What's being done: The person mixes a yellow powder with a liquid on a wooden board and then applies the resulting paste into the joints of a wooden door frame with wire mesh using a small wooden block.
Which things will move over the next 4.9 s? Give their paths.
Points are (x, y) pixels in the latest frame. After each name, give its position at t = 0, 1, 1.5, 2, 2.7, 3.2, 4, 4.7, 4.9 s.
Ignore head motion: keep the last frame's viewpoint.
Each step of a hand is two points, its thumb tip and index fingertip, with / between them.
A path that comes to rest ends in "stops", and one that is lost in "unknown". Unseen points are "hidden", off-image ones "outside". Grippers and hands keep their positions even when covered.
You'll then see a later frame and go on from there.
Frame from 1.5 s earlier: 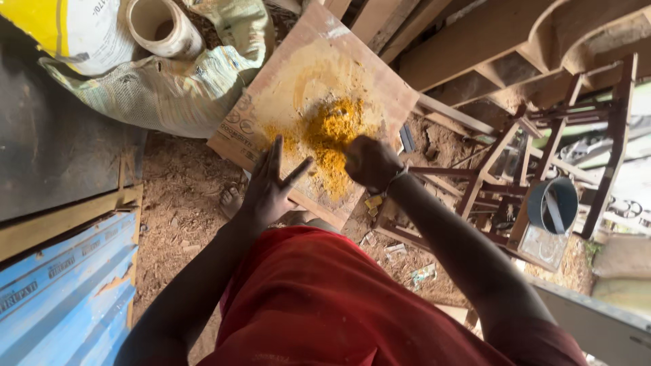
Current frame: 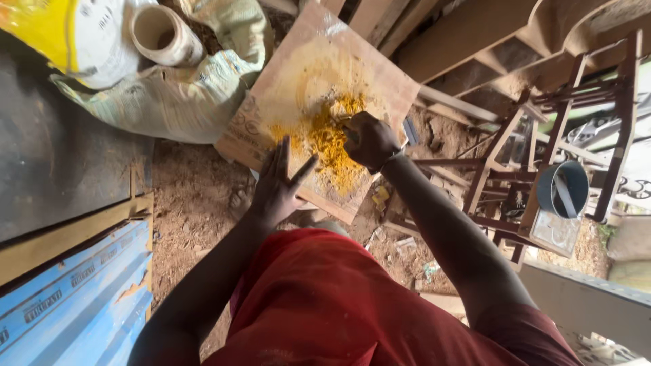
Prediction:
metal putty knife: (346, 130) (341, 130) (355, 111) (344, 135) (344, 122) (353, 139) (359, 138) (347, 137) (348, 129)
left hand: (315, 208)/(317, 159) (315, 200)/(318, 157) (313, 201)/(319, 160) (307, 198)/(315, 162) (302, 161)/(294, 133) (283, 144)/(276, 118) (284, 142)/(276, 119) (282, 148)/(272, 123) (286, 149)/(274, 121)
right hand: (350, 140)/(348, 131) (346, 149)/(339, 132) (365, 118)/(366, 112) (345, 131)/(350, 140) (351, 132)/(341, 119) (365, 141)/(362, 141) (369, 147)/(361, 144) (358, 147)/(343, 141) (356, 144)/(350, 134)

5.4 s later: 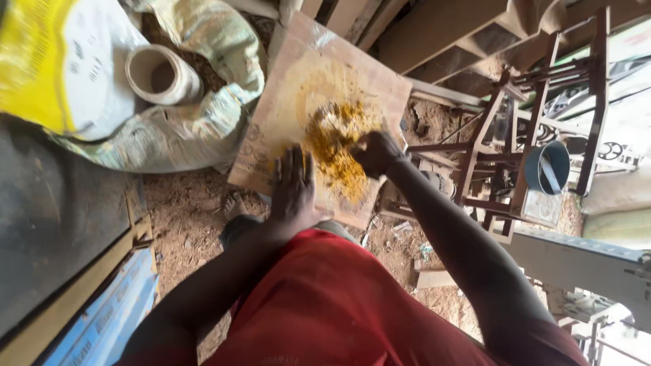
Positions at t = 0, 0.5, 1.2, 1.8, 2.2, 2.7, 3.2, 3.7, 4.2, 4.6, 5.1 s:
metal putty knife: (350, 145) (363, 141) (352, 152) (350, 142) (354, 147) (359, 135) (320, 135) (347, 150) (321, 150) (337, 130) (383, 154)
left hand: (330, 207)/(305, 148) (309, 197)/(310, 154) (320, 201)/(310, 152) (319, 206)/(315, 156) (319, 203)/(312, 152) (312, 194)/(313, 151) (317, 199)/(307, 152) (310, 193)/(306, 152) (305, 191)/(294, 159) (320, 207)/(285, 176) (316, 207)/(288, 177)
right hand: (353, 146)/(358, 144) (362, 130)/(352, 137) (362, 161)/(357, 159) (362, 153)/(352, 146) (368, 153)/(345, 149) (364, 141)/(356, 135) (337, 138)/(334, 134) (366, 161)/(355, 154) (339, 156)/(317, 147) (351, 141)/(340, 131) (387, 158)/(378, 145)

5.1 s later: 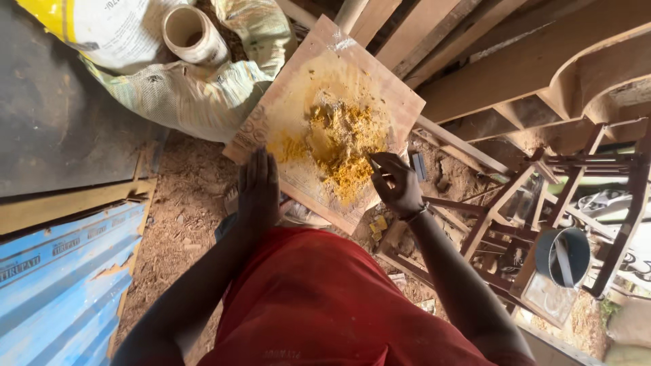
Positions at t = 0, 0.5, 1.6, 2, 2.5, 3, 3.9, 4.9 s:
metal putty knife: (371, 163) (301, 102) (326, 115) (328, 128) (342, 127) (376, 138) (348, 191) (364, 122)
left hand: (294, 200)/(269, 154) (286, 199)/(256, 148) (283, 199)/(254, 142) (278, 197)/(271, 131) (272, 184)/(280, 126) (280, 187)/(281, 124) (277, 178)/(282, 126) (280, 195)/(284, 127)
right hand: (374, 168)/(369, 152) (317, 116)/(317, 110) (336, 125)/(336, 127) (343, 132)/(342, 136) (354, 127)/(359, 128) (374, 140)/(383, 157) (354, 194)/(351, 193) (358, 123)/(365, 125)

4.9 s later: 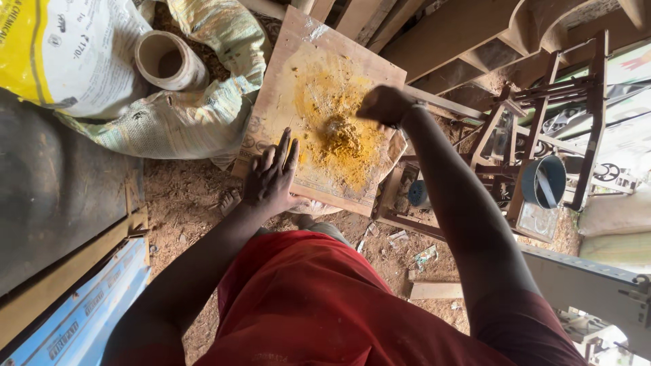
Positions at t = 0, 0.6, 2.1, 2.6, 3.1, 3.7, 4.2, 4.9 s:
metal putty knife: (364, 115) (366, 145) (366, 157) (372, 159) (388, 169) (413, 220) hidden hidden
left hand: (301, 202)/(293, 139) (303, 205)/(293, 140) (326, 143)/(303, 108) (328, 147)/(306, 110) (331, 144)/(322, 109) (380, 350)/(381, 351) outside outside
right hand: (356, 115)/(361, 115) (359, 130)/(360, 138) (373, 163)/(362, 152) (372, 170)/(369, 155) (363, 212)/(373, 192) outside/(388, 361) outside outside

